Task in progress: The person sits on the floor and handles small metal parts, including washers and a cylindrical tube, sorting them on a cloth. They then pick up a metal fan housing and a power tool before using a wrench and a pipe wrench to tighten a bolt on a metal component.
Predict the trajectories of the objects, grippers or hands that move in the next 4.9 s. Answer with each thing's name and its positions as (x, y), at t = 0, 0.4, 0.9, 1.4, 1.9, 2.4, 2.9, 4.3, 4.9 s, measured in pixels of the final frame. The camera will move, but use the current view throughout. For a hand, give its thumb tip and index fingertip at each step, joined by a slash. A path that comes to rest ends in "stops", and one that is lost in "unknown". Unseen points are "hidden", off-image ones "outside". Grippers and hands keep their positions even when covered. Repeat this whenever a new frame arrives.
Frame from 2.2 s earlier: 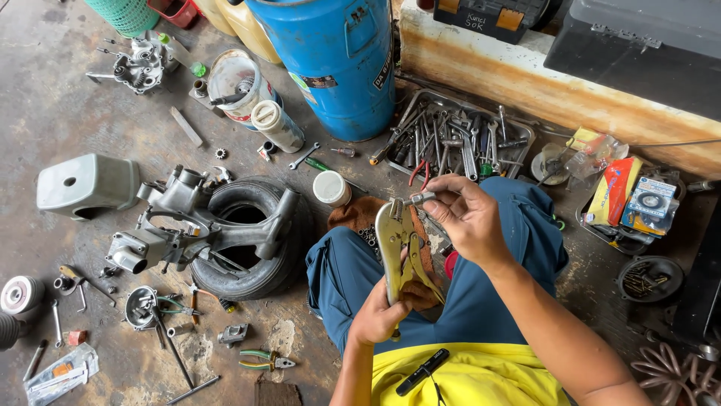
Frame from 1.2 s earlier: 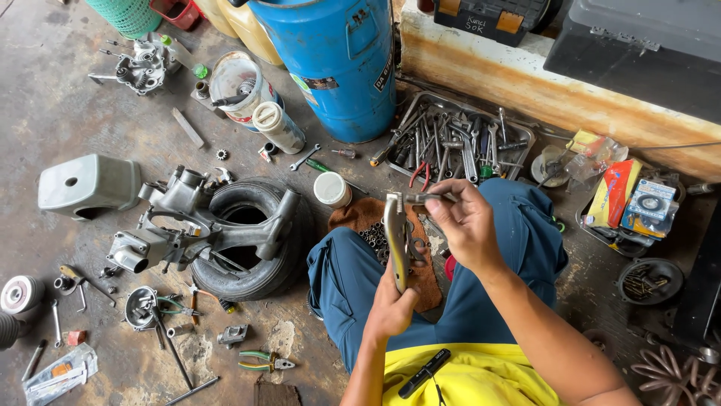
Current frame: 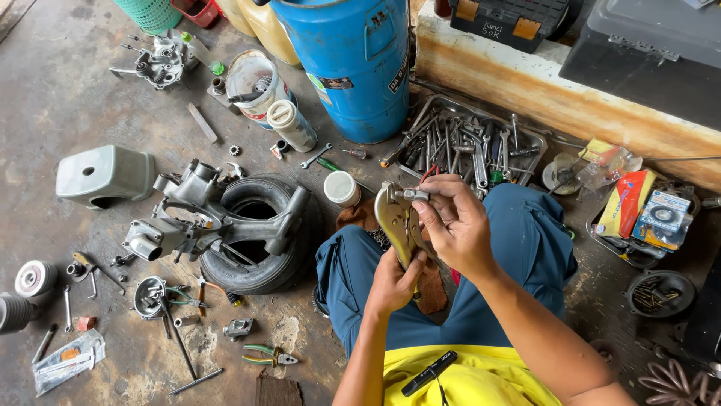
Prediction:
locking pliers: (395, 229) (397, 226) (404, 229) (408, 232) (410, 235) (412, 232) (415, 229) (394, 215) (396, 214)
short bolt with sleeve nut: (411, 195) (413, 196) (415, 196) (413, 197) (413, 195) (417, 189) (419, 186) (389, 174) (391, 173)
left hand: (422, 253)/(424, 259) (413, 260)/(419, 242) (421, 264)/(402, 214) (434, 262)/(422, 222) (434, 272)/(423, 226) (435, 260)/(423, 228) (435, 258)/(420, 222) (416, 243)/(402, 209) (419, 245)/(406, 211)
right hand: (417, 205)/(424, 190) (419, 208)/(423, 194) (417, 207)/(418, 196) (415, 207)/(415, 197) (414, 205)/(415, 194) (418, 200)/(417, 189) (423, 194)/(416, 181) (413, 284)/(419, 290) (409, 289)/(418, 288)

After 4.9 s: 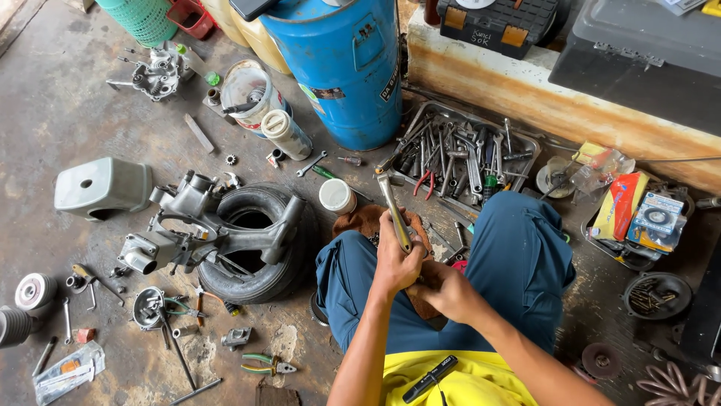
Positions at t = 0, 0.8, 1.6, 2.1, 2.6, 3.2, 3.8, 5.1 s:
locking pliers: (394, 214) (405, 223) (403, 235) (384, 234) (392, 236) (412, 260) (419, 256) (416, 216)
short bolt with sleeve nut: (389, 174) hidden (402, 193) (375, 197) (384, 200) (417, 220) (427, 214) (421, 177)
left hand: (417, 245)/(404, 211) (425, 250)/(420, 227) (427, 265)/(420, 236) (411, 258)/(400, 238) (417, 257)/(405, 236) (431, 294)/(428, 269) (436, 288)/(434, 273) (436, 247)/(446, 225)
right hand: (408, 289)/(417, 287) (437, 221)/(443, 179) (442, 203)/(442, 188) (418, 304)/(426, 309) (422, 310)/(437, 305) (418, 226)/(411, 209) (429, 226)/(423, 197) (479, 129)/(475, 134)

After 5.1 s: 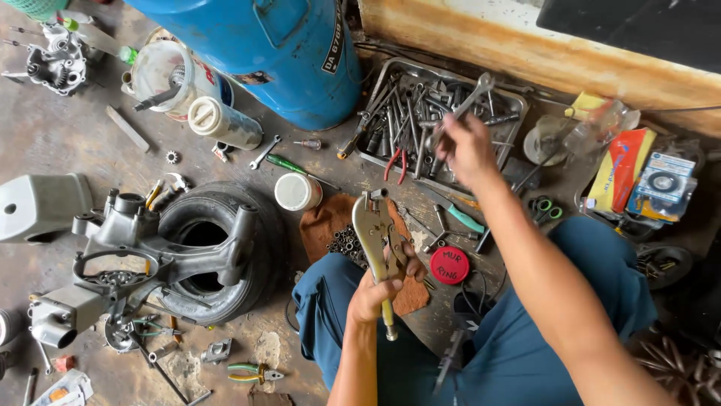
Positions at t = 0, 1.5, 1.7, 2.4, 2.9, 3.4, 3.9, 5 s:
locking pliers: (377, 246) (395, 268) (397, 266) (398, 260) (398, 263) (417, 251) (422, 247) (422, 244)
short bolt with sleeve nut: (379, 194) (405, 232) (407, 231) (409, 226) (408, 228) (434, 205) (440, 205) (439, 201)
silver combination wrench: (463, 108) (458, 180) (463, 180) (466, 179) (461, 178) (465, 154) (467, 154) (470, 149)
left hand: (404, 285)/(415, 251) (405, 316)/(437, 275) (407, 314)/(439, 272) (411, 310)/(441, 272) (410, 313)/(439, 272) (431, 292)/(435, 249) (435, 286)/(429, 236) (436, 283)/(428, 234)
right hand: (447, 114)/(444, 118) (427, 217)/(428, 206) (428, 216)/(429, 205) (431, 212)/(433, 202) (428, 209)/(431, 198) (455, 171)/(439, 160) (459, 163)/(434, 153) (463, 152)/(443, 150)

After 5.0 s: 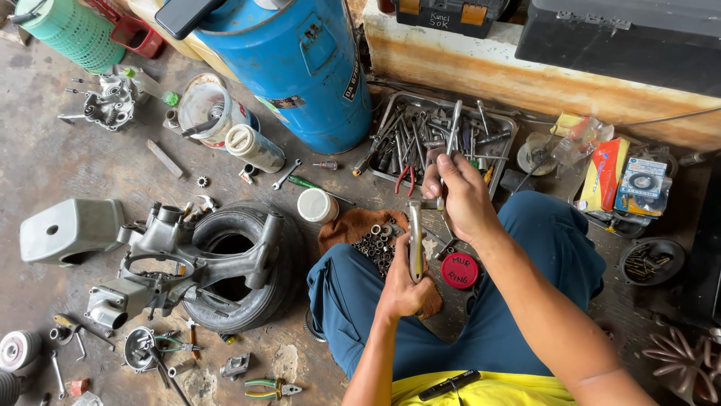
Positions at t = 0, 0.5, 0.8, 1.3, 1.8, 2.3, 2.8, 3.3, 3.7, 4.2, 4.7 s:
locking pliers: (416, 244) (393, 240) (393, 239) (388, 240) (379, 246) (254, 315) (243, 331) (250, 310) (246, 307) (233, 313) (240, 320)
short bolt with sleeve nut: (429, 204) (399, 196) (399, 193) (393, 195) (381, 204) (232, 278) (225, 297) (233, 276) hidden hidden hidden
silver combination wrench: (449, 152) (407, 170) (405, 169) (397, 170) (393, 171) (353, 245) (361, 254) (373, 256) (385, 253) (366, 194) (330, 226)
left hand: (430, 279)/(421, 234) (415, 274)/(404, 231) (410, 275)/(399, 229) (408, 279)/(397, 229) (402, 280)/(392, 233) (297, 330)/(273, 303) (284, 344)/(263, 319) (288, 329)/(270, 305) (282, 328)/(262, 305) (257, 346)/(243, 307) (267, 347)/(254, 314)
right hand: (444, 155)/(428, 155) (397, 205)/(392, 198) (400, 206)/(393, 197) (393, 208)/(390, 200) (402, 194)/(387, 193) (350, 248)/(354, 252) (365, 264)/(370, 262) (373, 269)/(381, 269) (381, 261)/(390, 269) (370, 202)/(367, 209) (339, 235)/(333, 238)

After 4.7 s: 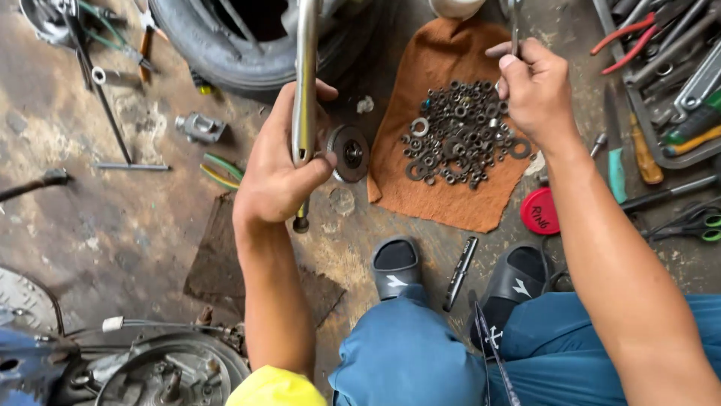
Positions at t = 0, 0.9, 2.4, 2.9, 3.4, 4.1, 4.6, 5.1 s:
locking pliers: (304, 85) (290, 172) (330, 179) (355, 180) (369, 174) (486, 179) (456, 173) (424, 171)
short bolt with sleeve nut: hidden (294, 114) (342, 125) (370, 130) (386, 122) (524, 139) (488, 126) (449, 122)
silver combination wrench: (515, 34) (452, 128) (433, 212) stops
small dark nut: hidden hidden (602, 260) (602, 260) (602, 260) hidden hidden (493, 229)
left hand: (325, 165)/(331, 92) (326, 218)/(319, 175) (360, 223)/(357, 183) (380, 226)/(377, 188) (394, 223)/(391, 186) (490, 234)/(491, 204) (473, 230)/(470, 196) (443, 225)/(443, 183)
right hand: (511, 62)/(492, 58) (447, 144)/(441, 138) (411, 140)/(407, 126) (421, 134)/(415, 130) (433, 178)/(424, 174) (573, 234)/(582, 226) (586, 238)/(601, 236) (483, 234)/(486, 228)

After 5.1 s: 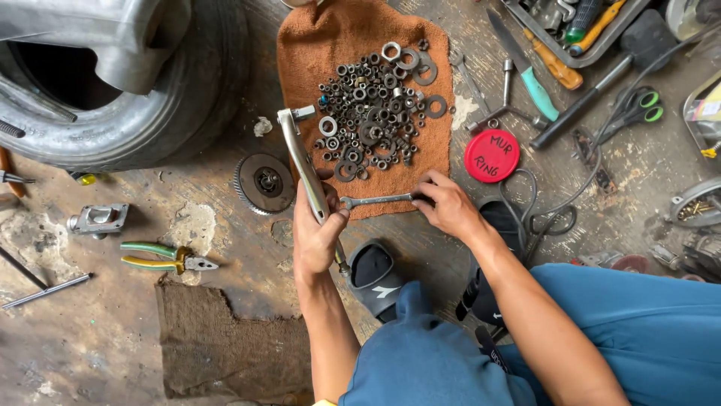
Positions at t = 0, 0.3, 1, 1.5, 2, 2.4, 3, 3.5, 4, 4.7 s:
locking pliers: (305, 171) (302, 171) (307, 171) (306, 171) (320, 182) (332, 197) (333, 144) (339, 94) (337, 75) (363, 90)
short bolt with sleeve nut: (303, 112) (300, 113) (308, 113) (304, 113) (326, 121) (340, 136) (333, 73) (330, 6) outside (368, 13)
silver combination wrench: (380, 200) (380, 200) (380, 200) (377, 192) (365, 226) (365, 226) (365, 226) (365, 226) (365, 226) hidden
small dark nut: (419, 195) (417, 196) (416, 192) (414, 187) (410, 167) (408, 139) hidden hidden hidden hidden
left hand: (350, 217)/(335, 174) (348, 216)/(332, 186) (351, 217)/(336, 175) (349, 216)/(335, 174) (361, 234)/(359, 183) (363, 267)/(382, 201) (378, 189)/(365, 160) (378, 147)/(357, 95) (373, 131)/(352, 81) (398, 133)/(383, 102)
right hand: (416, 205)/(415, 197) (416, 205)/(414, 196) (417, 201)/(412, 188) (413, 198)/(408, 179) (411, 174)/(410, 167) (409, 142)/(402, 129) (401, 162)/(396, 136) (392, 163)/(374, 170) (377, 190)/(376, 196) (370, 178)/(368, 135)

